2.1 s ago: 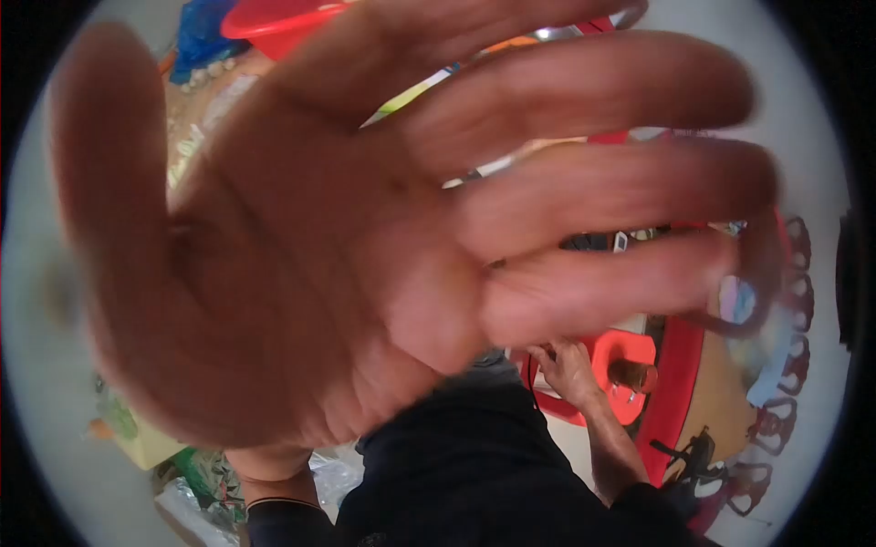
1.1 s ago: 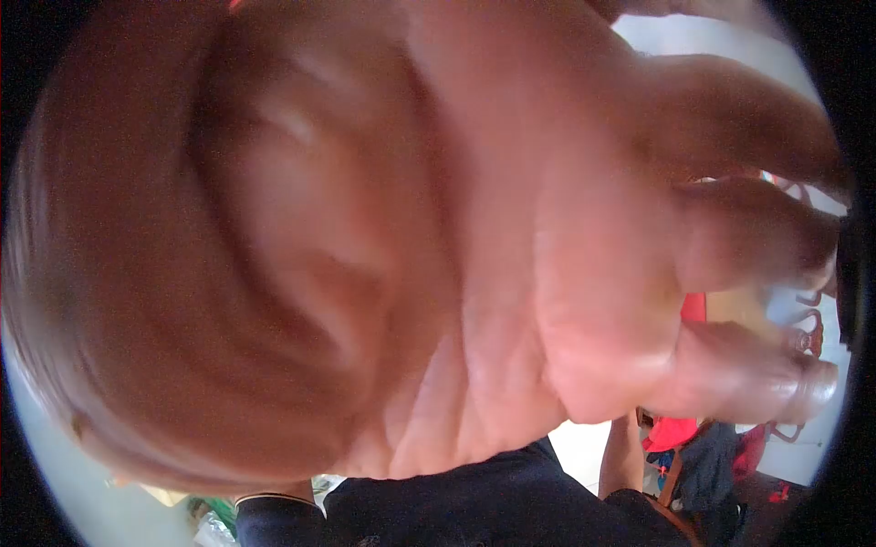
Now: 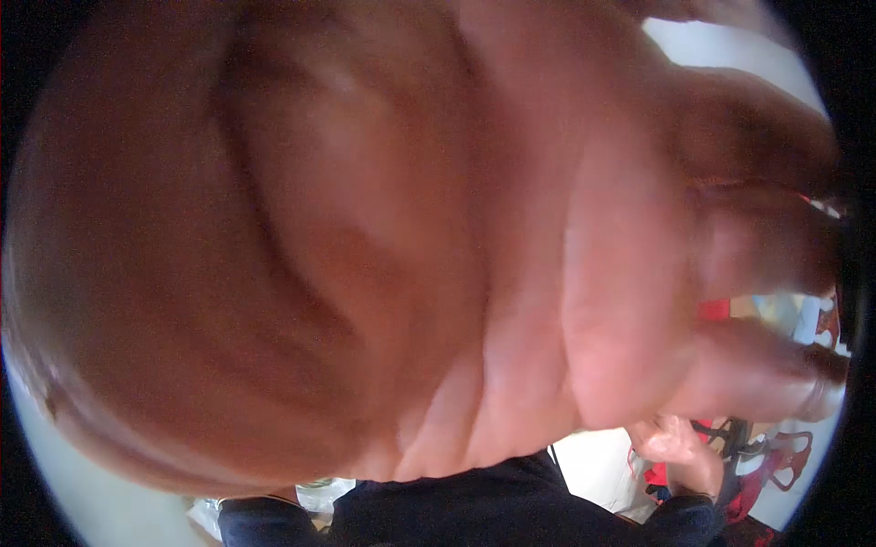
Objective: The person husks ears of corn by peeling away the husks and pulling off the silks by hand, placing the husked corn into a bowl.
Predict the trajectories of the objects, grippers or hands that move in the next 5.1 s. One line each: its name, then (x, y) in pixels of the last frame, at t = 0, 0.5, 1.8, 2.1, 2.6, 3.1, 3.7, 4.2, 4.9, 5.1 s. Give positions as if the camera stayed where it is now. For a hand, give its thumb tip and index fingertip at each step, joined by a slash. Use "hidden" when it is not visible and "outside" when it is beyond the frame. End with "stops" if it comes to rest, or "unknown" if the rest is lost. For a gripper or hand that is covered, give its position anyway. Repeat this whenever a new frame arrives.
glass mug of tea: hidden (538, 513) (569, 508) (567, 505) (548, 496) (565, 516) (624, 309) (646, 341) (655, 362) (655, 362)
right hand: (608, 390)/(594, 384) (616, 505)/(616, 476) (642, 524)/(647, 487) (644, 524)/(648, 484) (622, 522)/(624, 476) (623, 525)/(617, 479) (644, 336)/(634, 340) (653, 358)/(646, 360) (657, 380)/(659, 371) (660, 380)/(660, 373)

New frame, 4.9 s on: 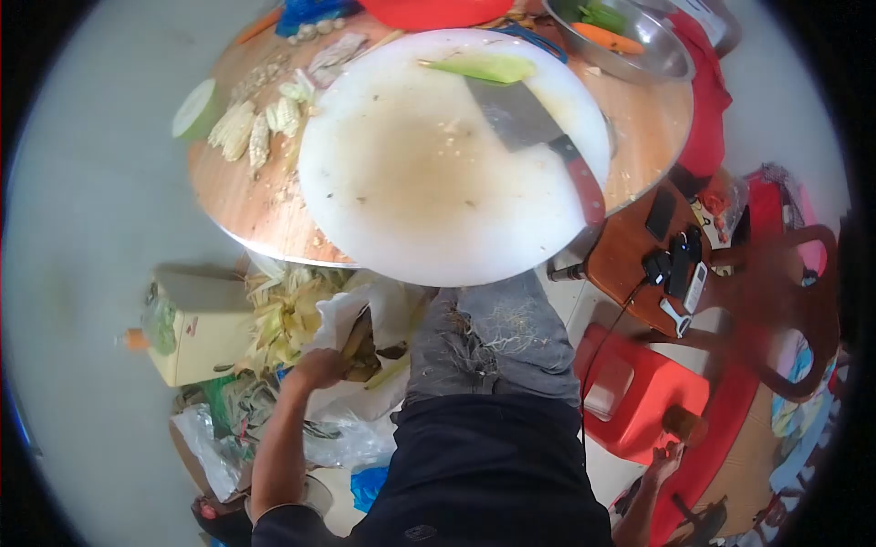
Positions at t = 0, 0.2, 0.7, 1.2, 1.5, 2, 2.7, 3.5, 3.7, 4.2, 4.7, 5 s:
ear of corn: hidden hidden hidden hidden hidden hidden (305, 372) (364, 94) (417, 64) (431, 36) (431, 49) (416, 52)
left hand: (340, 373)/(335, 369) (369, 339)/(361, 319) (434, 357)/(429, 341) (406, 380)/(400, 364) (405, 383)/(399, 371) (407, 380)/(403, 368) (298, 341)/(288, 349) (321, 127)/(242, 86) (423, 136)/(390, 61) (477, 83)/(412, 48) (448, 65)/(444, 62) (432, 63)/(435, 72)
right hand: (675, 444)/(679, 437) (678, 444)/(680, 438) (661, 445)/(668, 444) (647, 407)/(647, 410) (642, 383)/(640, 388) (642, 370)/(641, 373) (490, 295)/(490, 290) (409, 96)/(423, 75) (420, 50)/(438, 42) (439, 0)/(453, 5) (439, 18)/(454, 31) (449, 47)/(466, 54)

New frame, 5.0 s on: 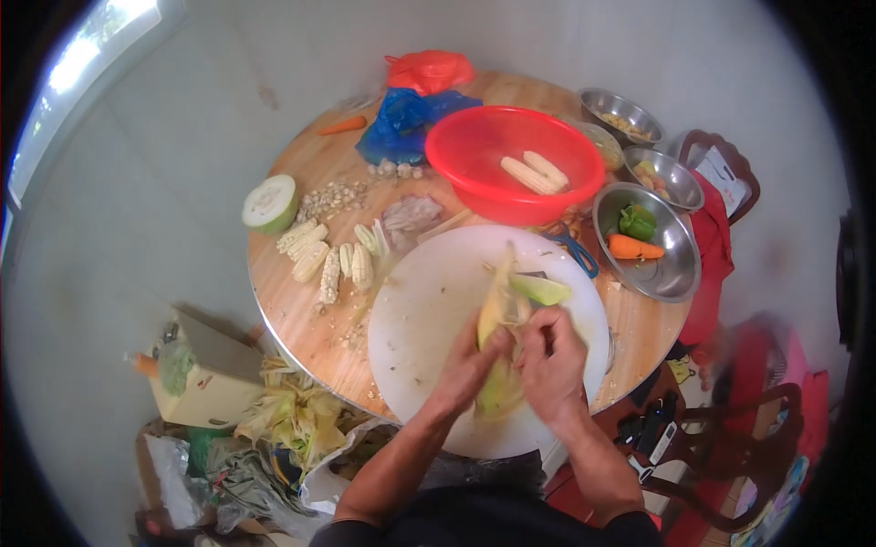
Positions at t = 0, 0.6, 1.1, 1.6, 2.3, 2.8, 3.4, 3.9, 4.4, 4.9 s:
ear of corn: (497, 309) (467, 310) (471, 323) (484, 324) (506, 309) (500, 316) (499, 309) (436, 305) (463, 313) (489, 315)
left hand: (507, 328)/(502, 313) (456, 289)/(483, 293) (444, 278)/(472, 280) (484, 308)/(486, 286) (525, 339)/(507, 287) (511, 326)/(497, 288) (496, 321)/(488, 291) (416, 279)/(431, 270) (475, 330)/(467, 285) (509, 349)/(491, 300)
right hand: (523, 326)/(531, 330) (528, 346)/(530, 350) (528, 408)/(532, 410) (529, 335)/(531, 323) (531, 307)/(528, 300) (520, 299)/(515, 286) (548, 308)/(534, 301) (512, 388)/(502, 389) (521, 349)/(519, 324) (515, 313)/(512, 302)

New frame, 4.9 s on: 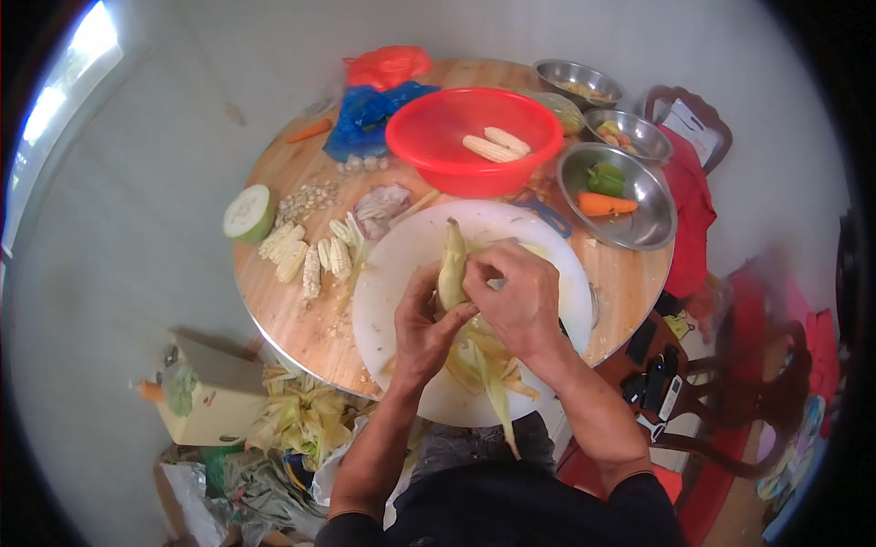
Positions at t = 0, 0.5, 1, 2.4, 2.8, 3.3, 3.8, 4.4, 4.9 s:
ear of corn: (453, 275) (437, 281) (392, 297) (390, 293) (416, 285) (419, 291) (437, 290) (438, 295) (422, 287)
pale corn husk leaf: hidden hidden (478, 299) hidden (513, 321) stops
left hand: (479, 306)/(454, 262) (445, 298)/(437, 266) (398, 297)/(398, 280) (424, 312)/(399, 264) (448, 313)/(420, 232) (441, 328)/(426, 281) (453, 317)/(435, 274) (441, 313)/(433, 268) (438, 298)/(425, 269)
right hand: (477, 268)/(473, 259) (477, 263)/(465, 270) (502, 291)/(491, 287) (427, 290)/(430, 264) (429, 284)/(427, 275) (439, 286)/(429, 273) (456, 283)/(452, 273) (454, 274)/(448, 267) (454, 284)/(447, 269)

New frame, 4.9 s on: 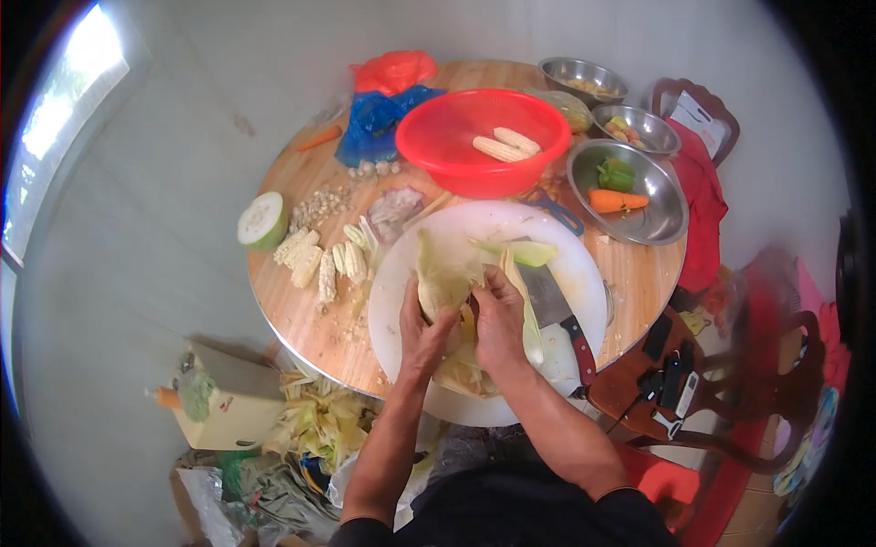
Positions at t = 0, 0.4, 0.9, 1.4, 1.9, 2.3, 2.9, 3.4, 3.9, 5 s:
ear of corn: (437, 287) (392, 291) (383, 278) (397, 283) (423, 269) (456, 279) (455, 275) (430, 285) (399, 281) (409, 297)
left hand: (452, 298)/(439, 270) (372, 270)/(392, 270) (363, 241)/(371, 243) (365, 244)/(383, 244) (441, 281)/(431, 245) (473, 300)/(446, 251) (459, 287)/(451, 261) (417, 278)/(426, 262) (372, 265)/(395, 249) (385, 290)/(407, 264)
right hand: (468, 284)/(461, 270) (482, 329)/(481, 329) (483, 331)/(472, 323) (434, 360)/(438, 349) (455, 298)/(456, 272) (464, 260)/(468, 265) (476, 243)/(468, 253) (489, 252)/(471, 251) (479, 328)/(471, 327) (455, 304)/(459, 294)

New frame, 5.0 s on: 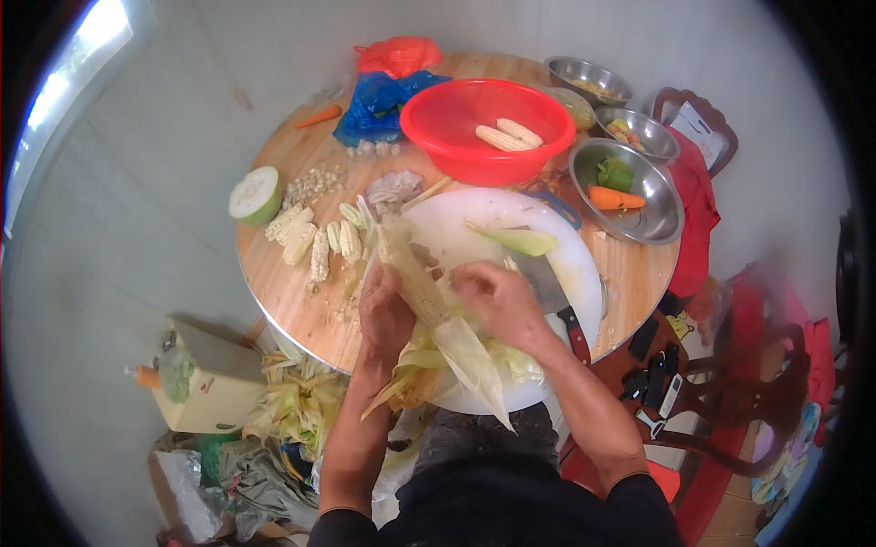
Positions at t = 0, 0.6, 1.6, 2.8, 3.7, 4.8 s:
ear of corn: (413, 276) (408, 272) (414, 285) (410, 292) (388, 291) (241, 357)
bunch of corn husks with stem: hidden hidden hidden hidden (470, 372) (342, 375)
left hand: (389, 267)/(412, 242) (366, 260)/(388, 235) (367, 264)/(385, 236) (373, 279)/(393, 237) (367, 255)/(382, 248) (194, 328)/(221, 316)
right hand: (458, 286)/(461, 277) (429, 310)/(437, 277) (452, 335)/(450, 323) (448, 346)/(447, 320) (443, 339)/(452, 331) (329, 351)/(342, 341)

